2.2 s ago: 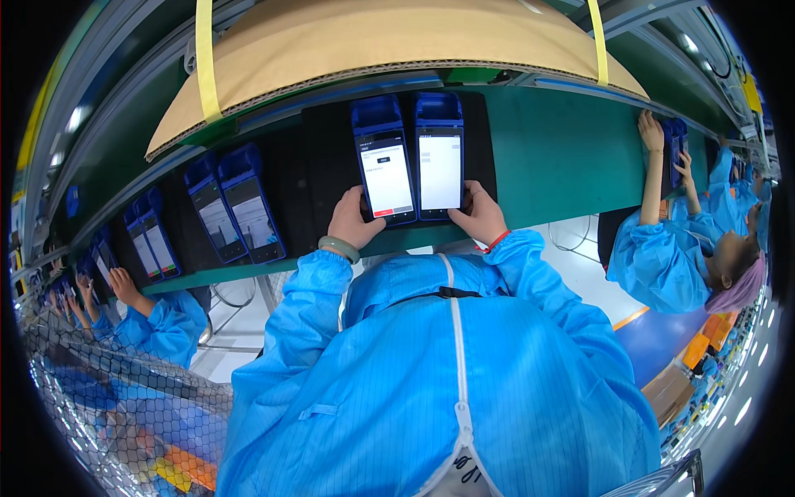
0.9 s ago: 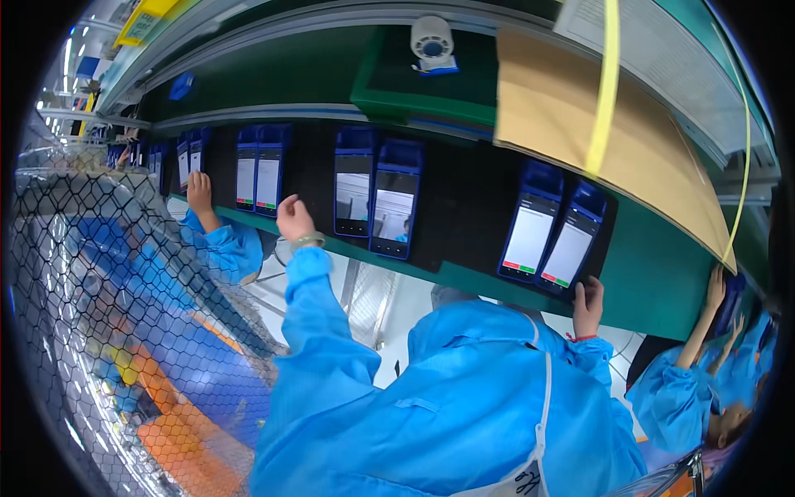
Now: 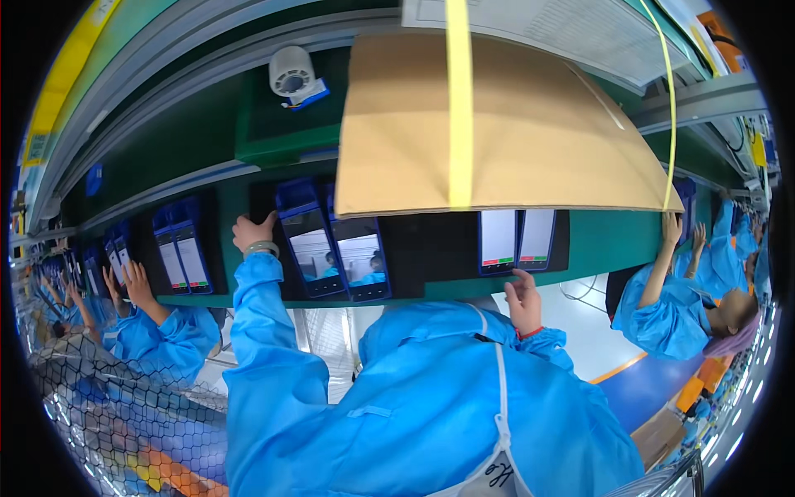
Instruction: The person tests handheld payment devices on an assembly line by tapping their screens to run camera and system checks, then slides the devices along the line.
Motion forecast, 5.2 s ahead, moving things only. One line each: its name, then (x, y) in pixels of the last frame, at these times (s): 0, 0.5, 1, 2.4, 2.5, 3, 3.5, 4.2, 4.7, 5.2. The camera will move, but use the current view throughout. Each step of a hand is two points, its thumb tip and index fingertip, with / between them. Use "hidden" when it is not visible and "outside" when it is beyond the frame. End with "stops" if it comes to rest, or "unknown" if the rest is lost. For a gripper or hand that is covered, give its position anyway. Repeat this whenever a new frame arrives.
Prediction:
black foam mat: (330, 241) (364, 240) (355, 230) stops
black foam mat: (183, 246) (183, 246) (183, 246) (183, 246) (183, 246) (180, 241) (236, 248) (238, 246) (246, 240) (246, 239)
blue handheld payment terminal: (308, 240) (342, 237) (339, 228) (343, 228) (343, 228) (343, 228) (343, 228) (339, 229) stops
blue handheld payment terminal: (360, 246) (392, 240) (399, 227) (397, 222) stops
blue handheld payment terminal: (169, 251) (169, 251) (169, 251) (169, 251) (169, 251) (167, 250) (222, 248) (225, 246) (228, 238) (233, 240)
blue handheld payment terminal: (191, 247) (191, 247) (191, 247) (191, 247) (191, 247) (184, 242) (248, 250) (251, 249) (262, 242) (270, 236)
left hand: (273, 214)/(246, 217) (296, 226)/(276, 205) (320, 212)/(316, 190) (223, 243)/(215, 232) (205, 246)/(200, 234) (212, 240)/(210, 236) (290, 262)/(285, 252) (351, 263)/(326, 232) (187, 251)/(178, 257) (199, 253)/(183, 263)
right hand: (506, 286)/(513, 271) (464, 271)/(474, 258) (392, 288)/(420, 242) (394, 269)/(420, 238) (394, 269)/(419, 238) (392, 267)/(417, 239) (401, 266)/(414, 240) stops

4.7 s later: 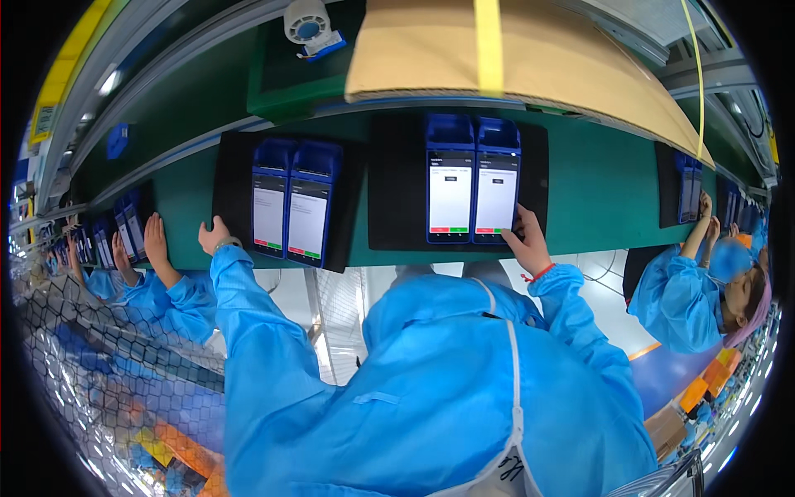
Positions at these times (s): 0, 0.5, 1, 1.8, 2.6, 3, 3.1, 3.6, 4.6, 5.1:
blue handheld payment terminal: (496, 183) (498, 180) (501, 181) (512, 182) (527, 193) stops
blue handheld payment terminal: (270, 199) (277, 200) (278, 201) (272, 216) stops
left hand: (215, 214)/(204, 223) (232, 216)/(210, 230) (232, 216)/(210, 225) (357, 232)/(348, 209) (340, 220)/(324, 211) (379, 292)/(363, 291) (388, 295)/(371, 293) (403, 324)/(392, 319) (466, 343)/(455, 336) (479, 347)/(470, 338)
right hand: (503, 231)/(514, 206) (504, 226)/(518, 204) (503, 232)/(522, 201) (486, 224)/(510, 194) (651, 231)/(664, 227) (657, 215)/(674, 212) (659, 216)/(673, 214) (579, 271)/(573, 278) (663, 243)/(671, 235) (669, 237)/(681, 225)

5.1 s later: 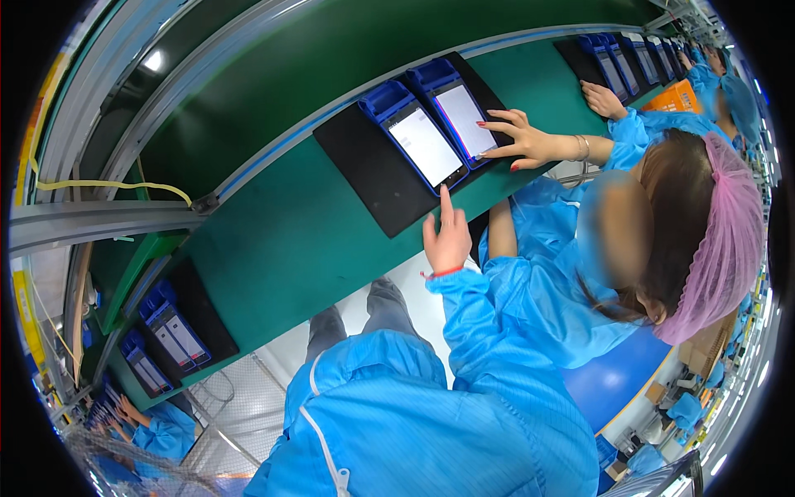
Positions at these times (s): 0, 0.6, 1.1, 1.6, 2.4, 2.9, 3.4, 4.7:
black foam mat: (143, 364) (143, 364) (143, 364) (143, 364) (143, 364) (143, 364) (143, 364) (173, 338)
blue handheld payment terminal: (166, 333) (166, 333) (166, 333) (169, 333) (167, 335) (167, 335) (169, 334) (219, 297)
blue handheld payment terminal: (184, 326) (184, 326) (184, 326) (186, 319) (189, 318) (190, 316) (189, 317) (248, 278)
blue handheld payment terminal: (138, 368) (138, 368) (138, 368) (138, 368) (138, 368) (138, 368) (138, 368) (165, 349)
blue handheld payment terminal: (150, 363) (150, 363) (150, 363) (150, 363) (150, 363) (150, 363) (150, 363) (180, 337)
left hand: (317, 396)/(314, 389) (318, 377)/(317, 368) (222, 393)/(223, 390) (200, 354)/(186, 333) (202, 357)/(186, 336) (204, 361)/(186, 337) (205, 357)/(186, 336) (145, 359)/(147, 371)
right hand: (432, 222)/(442, 194) (394, 319)/(400, 318) (283, 345)/(288, 344) (220, 339)/(218, 312) (226, 337)/(224, 314) (227, 339)/(224, 314) (219, 344)/(223, 314) (333, 377)/(344, 370)

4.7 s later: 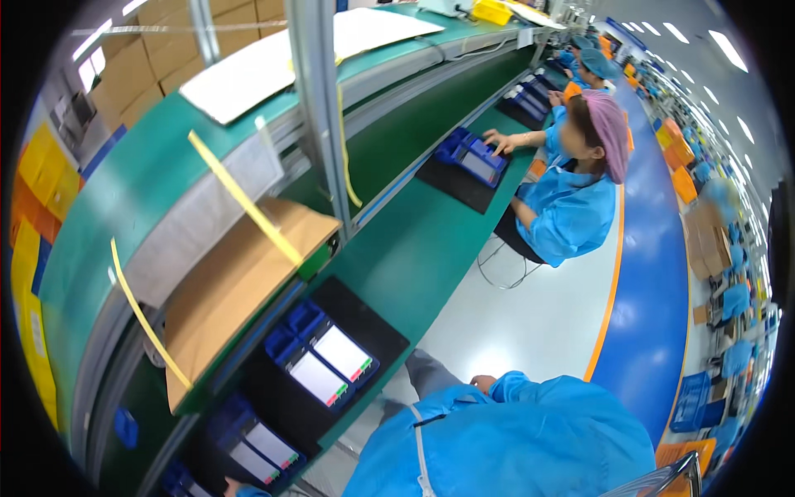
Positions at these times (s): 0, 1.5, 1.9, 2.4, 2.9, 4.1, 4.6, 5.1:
black foam mat: (255, 441) (296, 406) (335, 363) (339, 345) (326, 354) stops
blue handheld payment terminal: (245, 456) (284, 425) (319, 383) (338, 359) (341, 357) (320, 361) (306, 365) (306, 365)
blue handheld payment terminal: (265, 437) (307, 403) (346, 358) (365, 330) (363, 329) (345, 332) stops
left hand: (219, 469)/(222, 485) (263, 439)/(237, 449) (293, 400)/(264, 416) (310, 397)/(294, 392) (316, 361)/(317, 354) (355, 383)/(310, 376) (327, 427)/(324, 426) (413, 453)/(348, 444)
right hand: (465, 392)/(468, 387) (474, 364)/(478, 362) (466, 353)/(469, 354) (438, 321)/(437, 320) (368, 306)/(360, 308) (384, 350)/(371, 325) (383, 335)/(374, 316) unknown

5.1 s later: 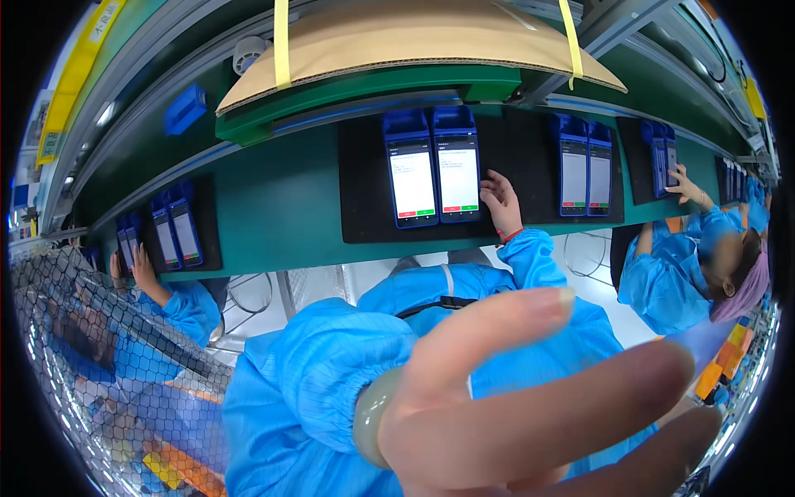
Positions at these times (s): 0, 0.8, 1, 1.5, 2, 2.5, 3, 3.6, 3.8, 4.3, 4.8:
left hand: (528, 380)/(542, 339) (405, 217)/(379, 182) (408, 219)/(381, 182) (410, 219)/(380, 183) (411, 214)/(380, 183) (405, 215)/(380, 183) (402, 216)/(383, 181) (413, 221)/(384, 180) unknown

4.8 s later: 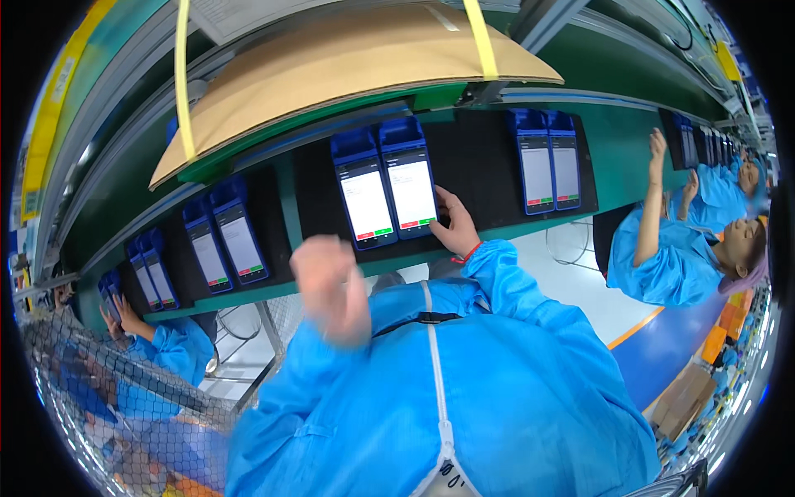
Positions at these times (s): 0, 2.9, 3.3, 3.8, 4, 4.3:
left hand: (362, 272)/(347, 256) (369, 240)/(350, 221) (369, 245)/(351, 222) (378, 239)/(350, 221) stops

